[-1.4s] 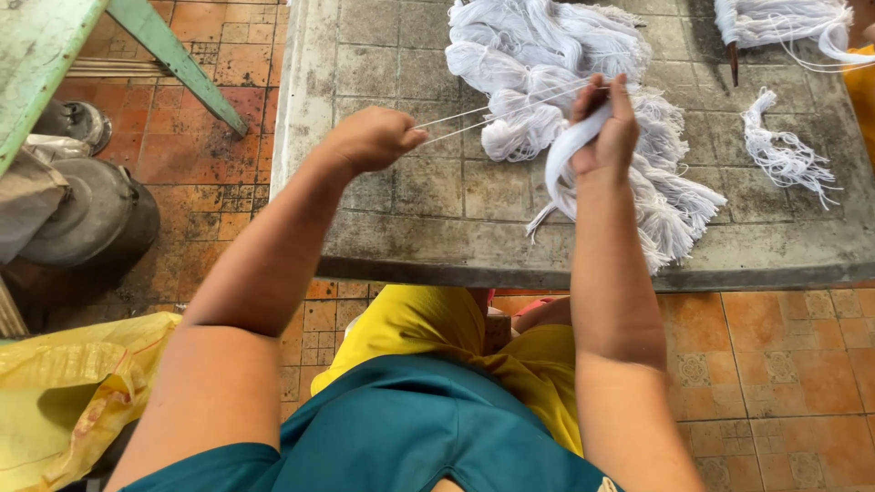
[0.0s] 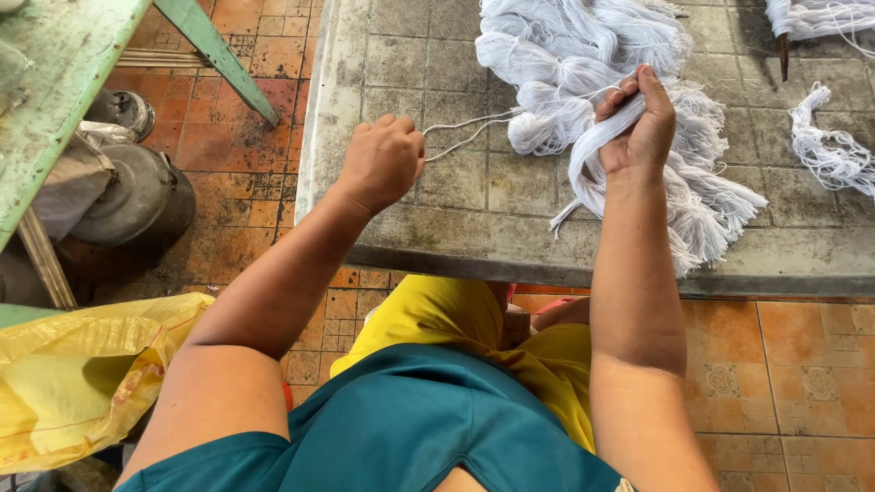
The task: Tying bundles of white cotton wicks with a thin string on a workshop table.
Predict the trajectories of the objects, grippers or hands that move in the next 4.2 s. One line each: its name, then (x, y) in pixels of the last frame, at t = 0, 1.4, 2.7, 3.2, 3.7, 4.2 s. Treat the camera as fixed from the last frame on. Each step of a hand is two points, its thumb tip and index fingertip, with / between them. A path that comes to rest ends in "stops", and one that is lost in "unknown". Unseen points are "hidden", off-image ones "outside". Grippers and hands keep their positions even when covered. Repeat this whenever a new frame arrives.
bundle of looped white cotton wicks: (591, 141) (605, 101) (555, 143) (605, 102) (610, 107) (584, 118)
thin white cotton string: (509, 116) (480, 163) (500, 150) (464, 123) (469, 131) (476, 131)
left hand: (426, 150)/(412, 162) (568, 86)/(568, 89) (576, 114)/(577, 108) (564, 88)/(556, 88) (565, 84)/(558, 86) (569, 86)/(570, 83)
right hand: (642, 67)/(639, 69) (573, 77)/(578, 79) (567, 110)/(535, 85) (576, 82)/(575, 91) (572, 87)/(572, 86) (614, 73)/(604, 81)

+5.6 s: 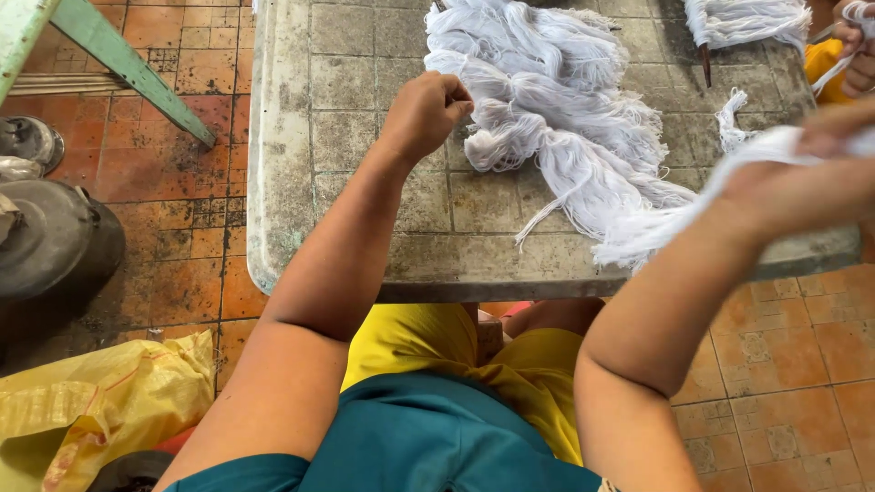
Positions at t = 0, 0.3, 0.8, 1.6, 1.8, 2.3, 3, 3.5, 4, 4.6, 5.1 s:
bundle of looped white cotton wicks: (718, 180) (558, 149) (542, 113) (542, 107) (542, 106) (536, 103) (506, 135) (543, 151) (543, 148) (546, 150) (557, 151)
thin white cotton string: hidden hidden hidden (476, 89) (471, 96) (215, 38) (365, 153) (429, 131) (433, 147) (453, 143) (427, 87)
left hand: (473, 105)/(470, 110) (483, 122)/(480, 125) (497, 111)/(490, 116) (456, 54)/(458, 65) (446, 44)/(447, 57) outside (438, 63)/(439, 74) (240, 93)/(241, 78) (314, 196)/(313, 190) (333, 121)/(326, 125) (283, 100)/(274, 98)
right hand: (843, 88)/(805, 129) (556, 76)/(557, 74) (505, 135)/(510, 116) (509, 112)/(514, 111) (499, 112)/(510, 110) (481, 134)/(509, 84) (479, 115)/(474, 116) (569, 81)/(565, 78) (581, 84)/(582, 75) (579, 83)/(579, 78) (589, 82)/(618, 56)

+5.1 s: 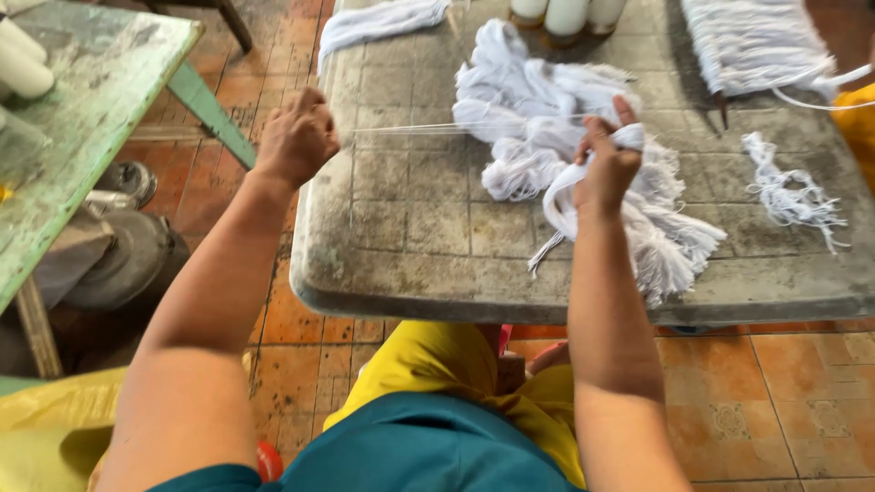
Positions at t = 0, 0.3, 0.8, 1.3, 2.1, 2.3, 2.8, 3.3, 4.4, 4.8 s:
bundle of looped white cotton wicks: (567, 180) (563, 144) (546, 149) (552, 147) (534, 145) (540, 144) (544, 146) (527, 161) (522, 166) (647, 217)
thin white cotton string: (451, 126) (428, 179) (406, 176) (399, 174) (412, 174) (410, 174) (413, 176) (413, 174) (425, 174) hidden
left hand: (334, 136)/(326, 135) (345, 125)/(344, 129) (513, 129)/(521, 129) (503, 138)/(502, 139) (495, 128)/(491, 125) (496, 136)/(494, 131) (503, 135)/(500, 136) (505, 134)/(501, 128) (514, 160)/(510, 165) (482, 135)/(488, 134)
right hand: (593, 120)/(620, 99) (524, 132)/(544, 102) (511, 134)/(530, 99) (513, 131)/(540, 96) (505, 136)/(507, 138) (509, 135)/(510, 137) (506, 138)/(511, 138) (542, 119)/(530, 131) (512, 145)/(514, 146) (777, 150)/(789, 116)

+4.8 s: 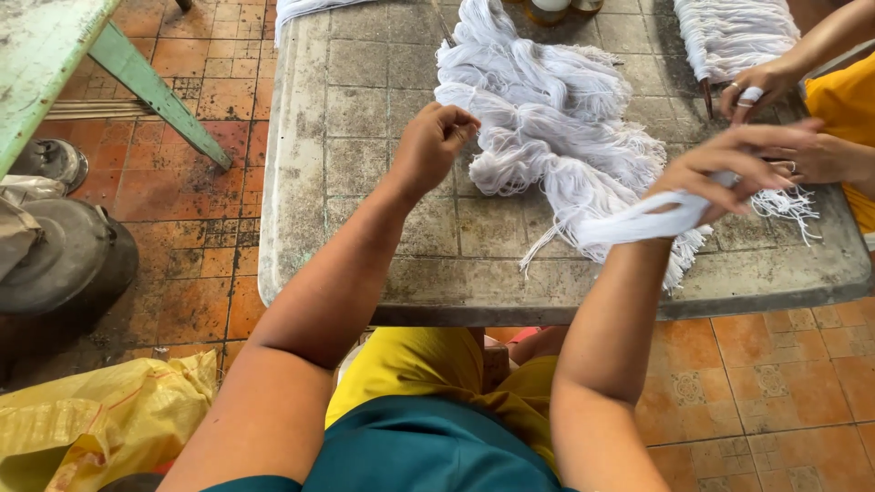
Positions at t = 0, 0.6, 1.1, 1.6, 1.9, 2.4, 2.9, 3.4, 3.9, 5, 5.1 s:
bundle of looped white cotton wicks: (649, 221) (532, 190) (518, 195) (496, 202) (539, 185) (542, 189) (542, 189) (529, 194) (544, 182) (555, 141) (555, 138)
thin white cotton string: hidden hidden (296, 101) (372, 206) (446, 172) (459, 189) (456, 190) (432, 203) (412, 151) (391, 168) (391, 168)
left hand: (473, 129)/(480, 127) (500, 138)/(499, 136) outside/(22, 22) (452, 139)/(452, 139) (342, 141)/(346, 127) (339, 169)/(341, 167) (343, 173)/(334, 180) (307, 238)/(299, 239) (275, 179)/(268, 176) (513, 128)/(509, 129) (511, 125)/(505, 127)
right hand: (790, 155)/(812, 122) (512, 181)/(516, 161) (501, 167)/(505, 160) (476, 176)/(468, 170) (563, 115)/(556, 116) (569, 119)/(564, 120) (573, 118)/(567, 119) (534, 128)/(529, 132) (581, 116)/(576, 117) (515, 121)/(515, 121) (520, 118)/(516, 121)

